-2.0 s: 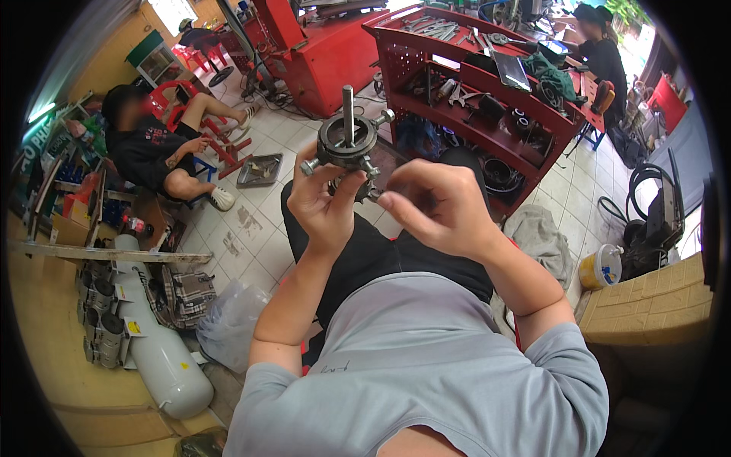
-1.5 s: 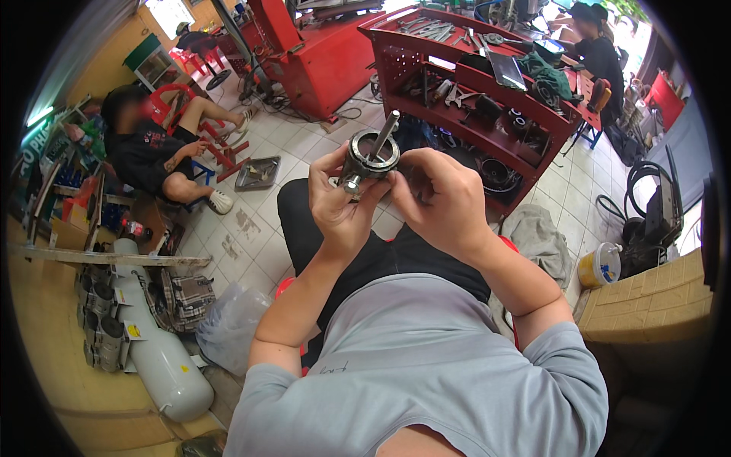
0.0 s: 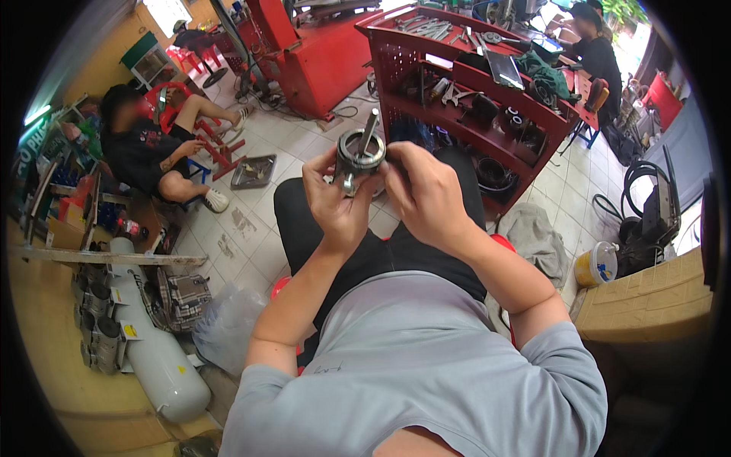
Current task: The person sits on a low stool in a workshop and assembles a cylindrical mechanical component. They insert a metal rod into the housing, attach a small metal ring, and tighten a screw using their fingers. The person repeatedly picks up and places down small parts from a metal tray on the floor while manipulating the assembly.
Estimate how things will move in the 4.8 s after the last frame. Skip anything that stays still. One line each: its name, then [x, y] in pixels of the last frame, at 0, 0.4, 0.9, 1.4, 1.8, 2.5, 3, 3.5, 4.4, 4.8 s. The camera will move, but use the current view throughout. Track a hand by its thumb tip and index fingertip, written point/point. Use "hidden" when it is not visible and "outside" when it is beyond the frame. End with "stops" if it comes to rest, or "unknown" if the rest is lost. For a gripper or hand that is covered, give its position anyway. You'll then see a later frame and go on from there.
cylindrical metal housing with ring, shaft and bolts: [359, 155] [348, 126] [370, 135] [398, 139] [393, 139] [395, 135] stops
left hand: [379, 176]/[368, 163] [355, 130]/[354, 132] [367, 132]/[368, 137] [365, 180]/[364, 181] [370, 197]/[371, 198] [377, 207]/[378, 207] stops
right hand: [385, 168]/[390, 157] [359, 121]/[371, 123] [364, 152]/[365, 150] [387, 145]/[392, 149] [382, 145]/[386, 148] [382, 143]/[387, 142] stops

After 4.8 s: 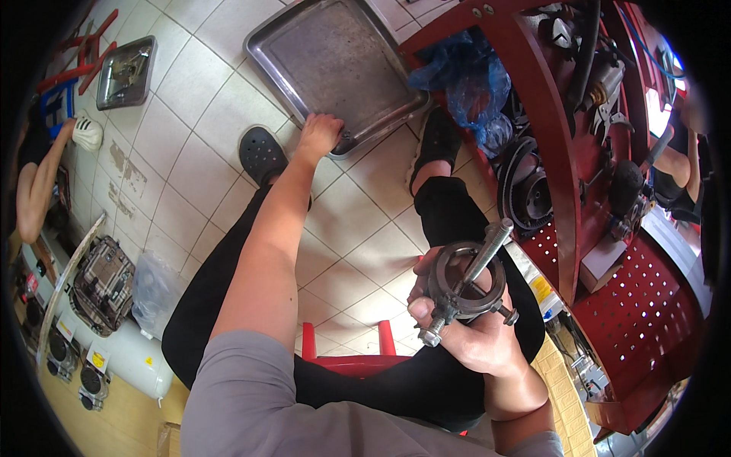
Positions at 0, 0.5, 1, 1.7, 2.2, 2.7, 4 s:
cylindrical metal housing with ring, shaft and bolts: [465, 284] [467, 287] [471, 286] [481, 290] [508, 336] outside outside
thin threaded metal rod: hidden hidden [339, 91] [367, 132] [427, 232] outside outside
left hand: [339, 135]/[339, 128] [345, 143]/[344, 134] [334, 80]/[340, 83] [341, 139]/[333, 133] [397, 226]/[412, 246] outside outside
right hand: [413, 313]/[423, 281] [413, 320]/[424, 271] [418, 317]/[427, 268] [424, 323]/[435, 267] [472, 346]/[476, 316] outside outside

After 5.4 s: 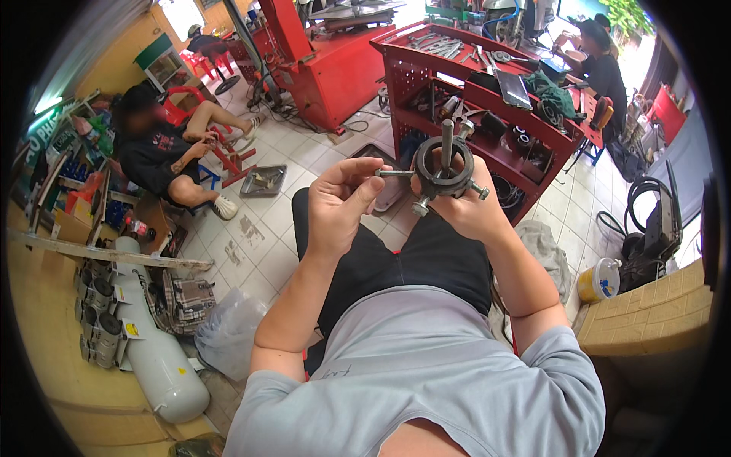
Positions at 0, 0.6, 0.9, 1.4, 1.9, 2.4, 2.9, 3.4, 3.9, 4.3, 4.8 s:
cylindrical metal housing with ring, shaft and bolts: [444, 167] [444, 171] [443, 171] [447, 170] [450, 168] [456, 170] [453, 182] [456, 193] [456, 188] [450, 187] [449, 189]
thin threaded metal rod: [395, 174] [395, 176] [394, 176] [395, 176] [396, 177] [401, 177] [394, 188] [397, 200] [397, 195] stops
small hex nut: hidden hidden hidden [377, 177] [378, 180] [384, 177] [376, 190] [380, 205] [381, 199] stops
left hand: [377, 180]/[376, 161] [379, 184]/[375, 166] [379, 184]/[375, 167] [382, 190]/[377, 172] [378, 189]/[363, 156] [383, 189]/[370, 159] [389, 196]/[374, 170] [389, 193]/[378, 169] [391, 204]/[380, 179] [392, 206]/[381, 189] [390, 200]/[377, 185]
right hand: [421, 186]/[423, 176] [423, 191]/[421, 177] [423, 191]/[423, 176] [418, 186]/[421, 171] [418, 185]/[418, 173] [421, 188]/[422, 164] [418, 197]/[415, 179] [417, 204]/[415, 185] stops

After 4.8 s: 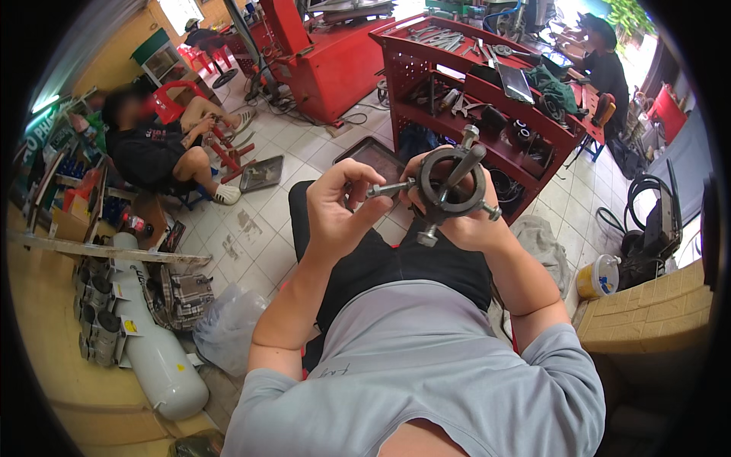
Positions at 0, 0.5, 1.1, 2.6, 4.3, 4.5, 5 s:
small hex nut: [376, 191] [384, 189] [380, 192] [389, 182] stops
left hand: [389, 195]/[376, 178] [392, 194]/[375, 177] [394, 215]/[374, 170] [389, 201]/[375, 172] [377, 214]/[373, 171] [375, 234]/[376, 184] [379, 205]/[377, 166]

